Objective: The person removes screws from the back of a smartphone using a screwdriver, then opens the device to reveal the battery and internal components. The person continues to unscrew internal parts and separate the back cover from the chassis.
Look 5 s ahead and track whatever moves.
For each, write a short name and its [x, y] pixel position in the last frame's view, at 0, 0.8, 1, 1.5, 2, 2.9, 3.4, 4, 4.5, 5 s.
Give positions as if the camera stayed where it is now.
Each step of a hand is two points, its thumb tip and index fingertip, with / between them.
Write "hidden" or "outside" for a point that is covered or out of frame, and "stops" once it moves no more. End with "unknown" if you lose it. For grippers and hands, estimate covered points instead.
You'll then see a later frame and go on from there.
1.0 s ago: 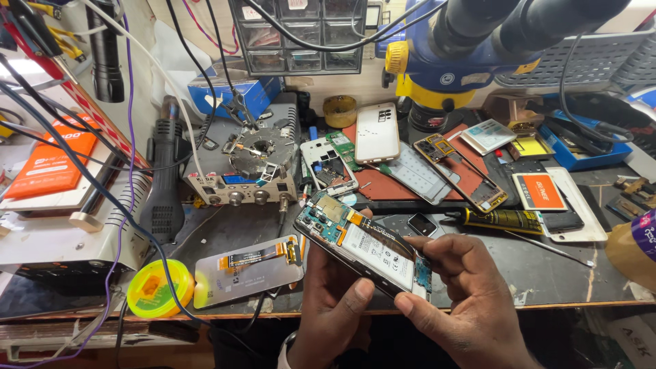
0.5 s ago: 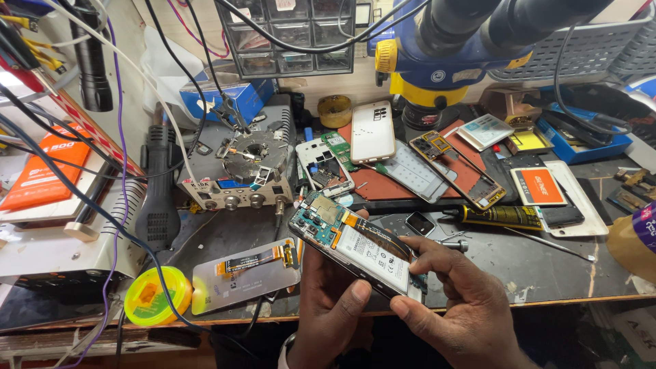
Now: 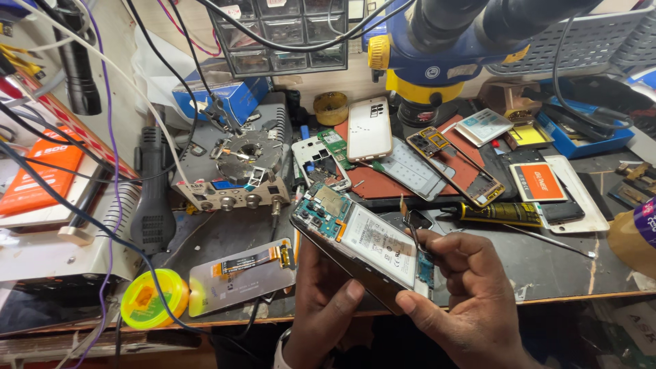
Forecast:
opened smartphone chassis with white battery: [364, 240] [385, 226] [392, 221] [395, 203] [389, 216] [360, 237] [351, 248] [348, 252] [349, 254] [353, 255]
gold-backed phone display panel: [346, 268] [345, 255] [338, 255] [325, 251] [323, 250] [340, 250] [331, 247] stops
left hand: [358, 285]/[335, 219] [348, 286]/[326, 216] [344, 282]/[324, 216] [324, 271]/[313, 216] [319, 271]/[311, 217] [334, 266]/[329, 218] [336, 275]/[338, 222] [336, 274]/[338, 223] [338, 277]/[340, 224] [343, 278]/[341, 224]
right hand: [408, 298]/[434, 248] [427, 286]/[460, 238] [435, 286]/[470, 231] [449, 289]/[489, 229] [445, 298]/[471, 228] [399, 303]/[436, 233] [391, 312]/[416, 250] [421, 282]/[406, 248] [420, 275]/[410, 257] [414, 278]/[413, 269]

